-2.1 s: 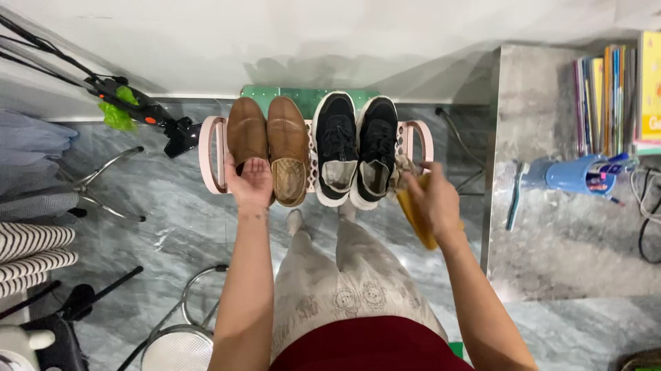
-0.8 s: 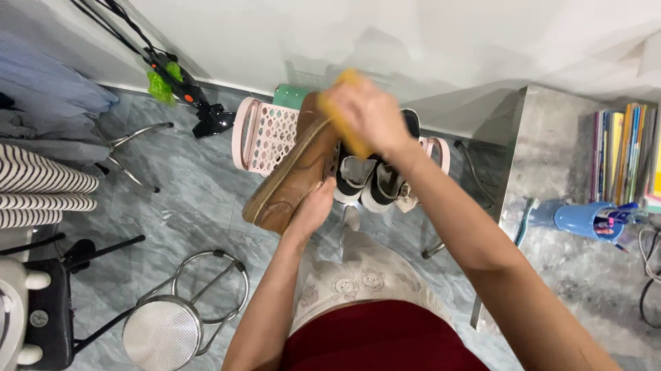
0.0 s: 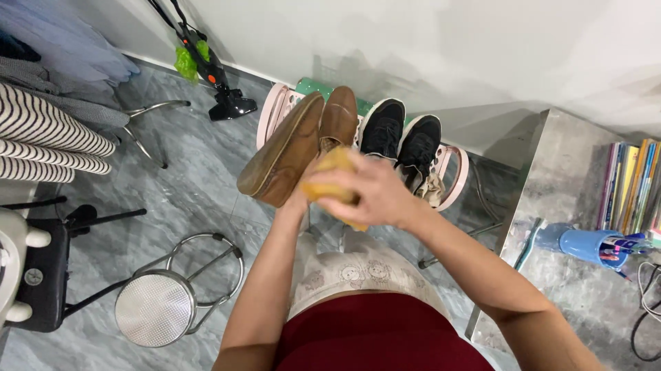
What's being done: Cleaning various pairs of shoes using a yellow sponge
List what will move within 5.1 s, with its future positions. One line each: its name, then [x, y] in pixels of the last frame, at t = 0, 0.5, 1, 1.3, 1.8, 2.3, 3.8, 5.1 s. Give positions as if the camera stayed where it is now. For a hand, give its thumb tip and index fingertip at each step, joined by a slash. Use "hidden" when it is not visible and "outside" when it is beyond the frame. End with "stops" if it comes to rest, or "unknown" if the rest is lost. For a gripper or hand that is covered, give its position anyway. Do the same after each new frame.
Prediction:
yellow sponge: [333, 185] [313, 158] [358, 95] [358, 70] [322, 135] [391, 71] [306, 150] [239, 187]
brown leather loafer: [282, 153] [277, 158] [295, 155] [298, 135] [298, 149] [333, 134] [284, 191] [250, 179]
left hand: [313, 158]/[313, 154] [301, 158]/[306, 145] [323, 170]/[321, 181] [324, 160]/[312, 166] [343, 166]/[335, 136] [325, 151]/[324, 138] [325, 189]/[326, 196] [215, 180]/[241, 164]
right hand: [320, 189]/[311, 170] [304, 160]/[301, 157] [338, 78]/[347, 60] [357, 87]/[359, 66] [350, 127]/[320, 117] [397, 81]/[388, 67] [320, 154]/[308, 139] [255, 193]/[241, 184]

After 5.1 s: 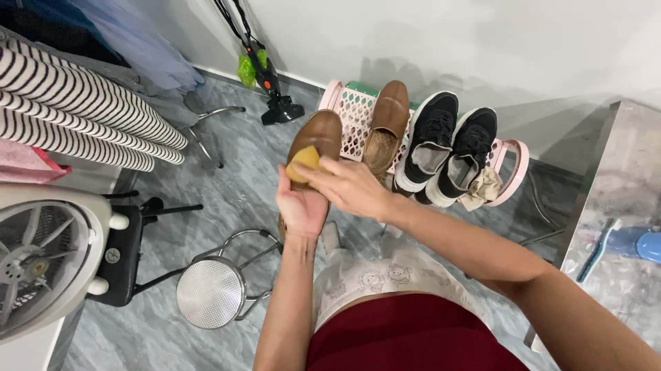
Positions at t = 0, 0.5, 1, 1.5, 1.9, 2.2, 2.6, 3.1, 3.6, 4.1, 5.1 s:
yellow sponge: [304, 164] [341, 115] [314, 142] [315, 148] [327, 182] [304, 91] [315, 124] [369, 167] [376, 98] [314, 156] [331, 135]
brown leather loafer: [311, 160] [310, 173] [307, 156] [316, 153] [309, 155] [321, 167] [322, 165] [289, 145] [327, 152] [325, 147] [306, 176]
left hand: [281, 160]/[304, 146] [272, 167]/[303, 151] [287, 146]/[317, 131] [285, 149]/[307, 134] [274, 154]/[295, 142] [275, 150]/[303, 137] [279, 148]/[298, 133] [246, 146]/[274, 129] [311, 167]/[314, 146] [289, 158]/[315, 146] [344, 185]/[343, 195]
right hand: [318, 170]/[305, 162] [346, 121]/[339, 102] [323, 152]/[319, 138] [321, 158]/[310, 145] [337, 184]/[325, 176] [313, 109]/[301, 91] [322, 141]/[309, 128] [368, 190]/[358, 178] [384, 83]/[379, 60] [326, 168]/[313, 149] [344, 147]/[339, 137]

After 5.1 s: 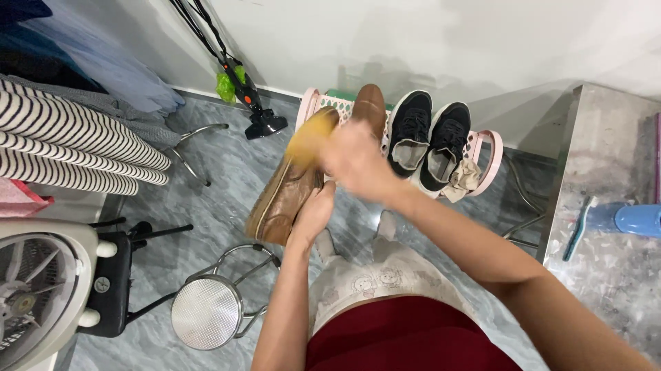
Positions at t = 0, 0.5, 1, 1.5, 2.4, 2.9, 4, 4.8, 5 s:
yellow sponge: [310, 140] [332, 108] [301, 169] [383, 88] [320, 136] [361, 96] [306, 153] [344, 118] [313, 169]
brown leather loafer: [290, 183] [294, 184] [292, 188] [300, 178] [293, 193] [304, 179] [306, 169] [308, 151] [304, 153]
left hand: [329, 188]/[329, 198] [328, 189]/[327, 200] [329, 195]/[331, 196] [330, 202]/[339, 199] [323, 209]/[332, 205] [336, 191]/[334, 200] [274, 164]/[304, 149] [359, 155]/[342, 160] [268, 162]/[294, 151]
right hand: [323, 150]/[317, 141] [333, 136]/[328, 126] [318, 173]/[306, 162] [377, 83]/[376, 89] [336, 148]/[311, 137] [364, 111]/[359, 111] [322, 161]/[313, 149] [350, 106]/[338, 98] [322, 176]/[314, 160]

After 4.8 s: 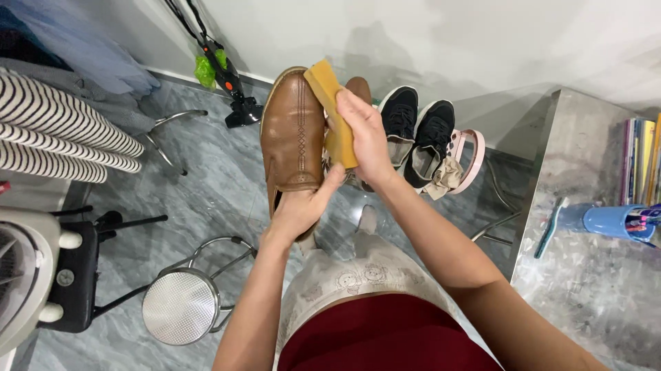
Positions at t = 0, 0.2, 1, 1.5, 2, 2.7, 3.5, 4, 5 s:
yellow sponge: [332, 111] [297, 163] [334, 83] [309, 96] [321, 110] [355, 90] [357, 84] [366, 102] [320, 139]
brown leather loafer: [292, 144] [287, 146] [307, 163] [313, 166] [316, 165] [318, 154] [317, 157] [313, 149] [303, 179]
left hand: [345, 152]/[328, 155] [249, 154]/[277, 143] [266, 168]/[274, 159] [279, 143]/[300, 131] [281, 146]/[304, 133] [285, 150]/[321, 133] [309, 165]/[316, 165] [282, 144]/[313, 127] [303, 168]/[308, 182]
right hand: [338, 99]/[326, 90] [306, 171]/[298, 155] [336, 79]/[323, 69] [315, 110]/[302, 94] [323, 126]/[311, 113] [356, 97]/[354, 87] [358, 75]/[352, 63] [353, 102]/[362, 68] [333, 156]/[323, 141]

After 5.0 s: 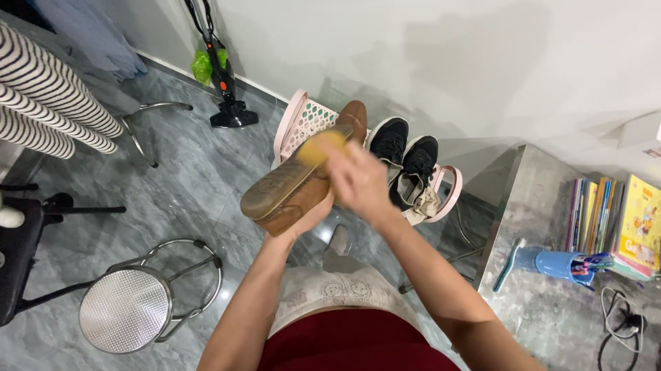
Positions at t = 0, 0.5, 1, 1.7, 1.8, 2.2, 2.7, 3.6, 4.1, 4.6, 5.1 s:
yellow sponge: [321, 148] [356, 219] [362, 227] [390, 197] [395, 201] [422, 186] [359, 175] [317, 176] [347, 143] [307, 162] [332, 149]
brown leather loafer: [293, 185] [310, 141] [320, 119] stops
brown leather loafer: [351, 124] [351, 124] [351, 124] [357, 126] [358, 126] [357, 143] [334, 181] [297, 190] [318, 170] [301, 177] [282, 202]
left hand: [297, 174]/[300, 188] [323, 133]/[317, 127] [321, 113]/[320, 112] [328, 134]/[338, 140] [331, 123]/[341, 125] [366, 156]/[364, 157] [360, 209]/[360, 214] [332, 212]/[329, 216] [302, 154]/[326, 151] [279, 160]/[314, 157] [316, 233]/[312, 227]
right hand: [331, 166]/[324, 150] [355, 208]/[355, 194] [361, 218]/[359, 206] [399, 188]/[386, 182] [403, 193]/[390, 188] [431, 179]/[420, 173] [362, 183]/[356, 168] [331, 183]/[323, 172] [350, 151]/[348, 134] [310, 171]/[305, 158] [330, 163]/[322, 159]

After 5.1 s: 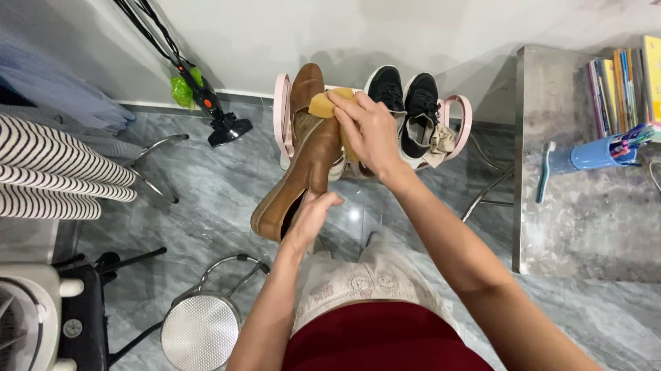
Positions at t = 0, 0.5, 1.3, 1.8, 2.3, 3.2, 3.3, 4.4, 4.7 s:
yellow sponge: [332, 105] [371, 101] [396, 191] [404, 207] [407, 205] [374, 161] [404, 126] [369, 170] [444, 115]
brown leather loafer: [303, 175] [349, 157] [365, 162] [336, 165] [337, 153] [350, 188] [348, 188] [343, 181] [349, 174]
left hand: [345, 196]/[339, 194] [348, 160]/[358, 147] [337, 166]/[365, 152] [311, 170]/[326, 162] [294, 170]/[319, 146] [396, 185]/[394, 176] [382, 188]/[374, 196] [350, 180]/[349, 179] [379, 191]/[368, 204]
right hand: [334, 119]/[325, 119] [379, 102]/[369, 82] [405, 199]/[391, 188] [413, 217]/[398, 207] [409, 208]/[395, 200] [385, 168]/[376, 155] [403, 137]/[394, 123] [388, 178]/[376, 168] [445, 106]/[437, 91]

